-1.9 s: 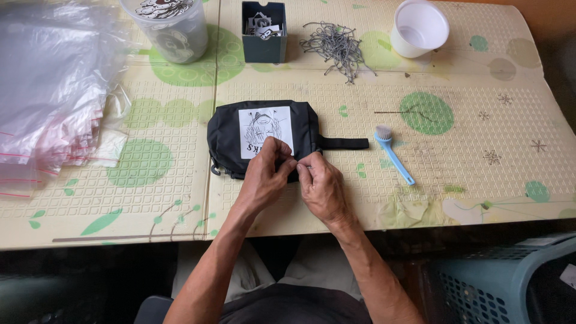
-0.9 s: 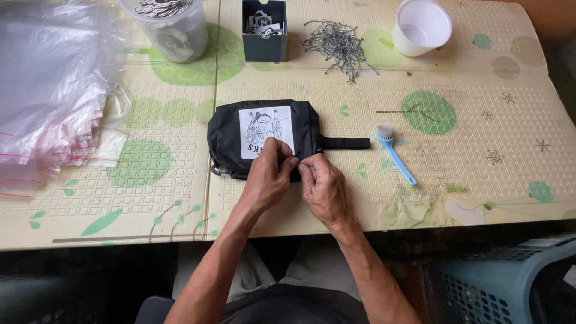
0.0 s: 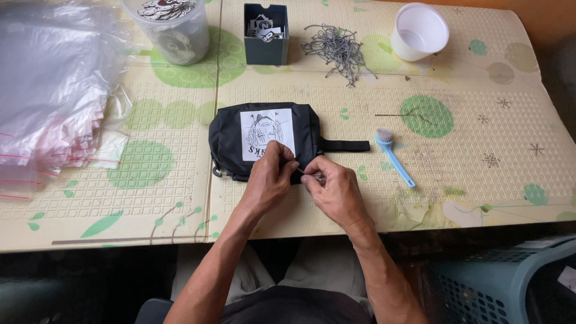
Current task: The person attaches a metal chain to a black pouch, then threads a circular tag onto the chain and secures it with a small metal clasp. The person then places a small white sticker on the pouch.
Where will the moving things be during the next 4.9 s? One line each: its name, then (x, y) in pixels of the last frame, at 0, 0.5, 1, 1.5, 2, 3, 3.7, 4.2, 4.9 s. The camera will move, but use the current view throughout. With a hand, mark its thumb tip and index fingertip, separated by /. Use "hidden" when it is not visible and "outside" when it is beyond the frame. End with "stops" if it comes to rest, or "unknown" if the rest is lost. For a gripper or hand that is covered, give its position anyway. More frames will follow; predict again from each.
small metal chain: (311, 176) (307, 173) (299, 165) (299, 164) (302, 168) (312, 174) (304, 172) (304, 168) (303, 167)
left hand: (296, 163)/(289, 159) (295, 164)/(289, 160) (297, 164)/(289, 159) (294, 162)/(287, 159) (296, 179)/(292, 156) (297, 172)/(293, 156) (298, 167)/(291, 155) (298, 165)/(291, 155) (294, 160)/(285, 152)
right hand: (303, 176)/(304, 172) (297, 175)/(308, 170) (307, 165)/(299, 165) (304, 166)/(303, 168) (309, 163)/(301, 165) (302, 177)/(307, 170) (306, 172)/(310, 172) (301, 170)/(304, 166) (304, 168)/(304, 168)

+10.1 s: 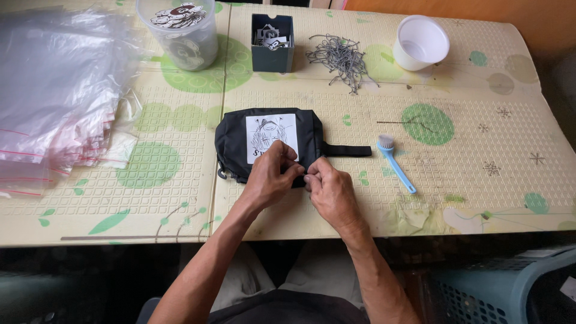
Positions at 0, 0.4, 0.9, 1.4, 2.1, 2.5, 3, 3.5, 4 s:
left hand: (299, 169)/(294, 160) (298, 168)/(290, 160) (299, 167)/(289, 161) (301, 165)/(289, 162) (301, 167)/(292, 162) (302, 169)/(295, 163) outside (195, 14)/outside outside

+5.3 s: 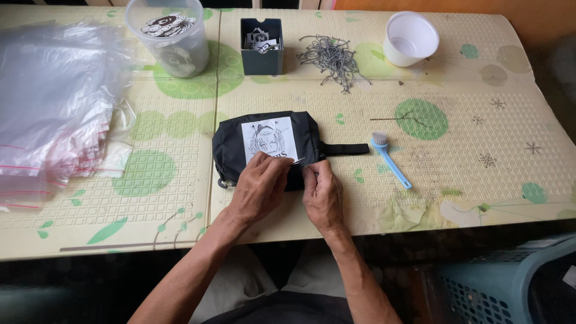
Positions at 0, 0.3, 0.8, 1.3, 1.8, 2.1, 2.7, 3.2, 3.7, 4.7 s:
round black-and-white printed tag: (298, 161) (301, 162) (301, 165) (298, 172) (295, 172) (297, 173) (301, 177) (301, 175) (303, 176) hidden
left hand: (285, 168)/(293, 163) (288, 170)/(297, 165) (289, 171)/(297, 167) (291, 178)/(298, 173) (289, 181)/(290, 173) (290, 167)/(288, 157) (296, 167)/(301, 145) (296, 166)/(300, 142) (298, 166)/(299, 159) (298, 176)/(301, 177)
right hand: (307, 168)/(307, 170) (306, 167)/(307, 169) (307, 168)/(306, 170) (309, 170)/(307, 170) (308, 170)/(305, 170) (308, 171)/(305, 171) (309, 173)/(306, 170) (306, 173)/(305, 170) (315, 170)/(303, 172) (309, 181)/(308, 179)

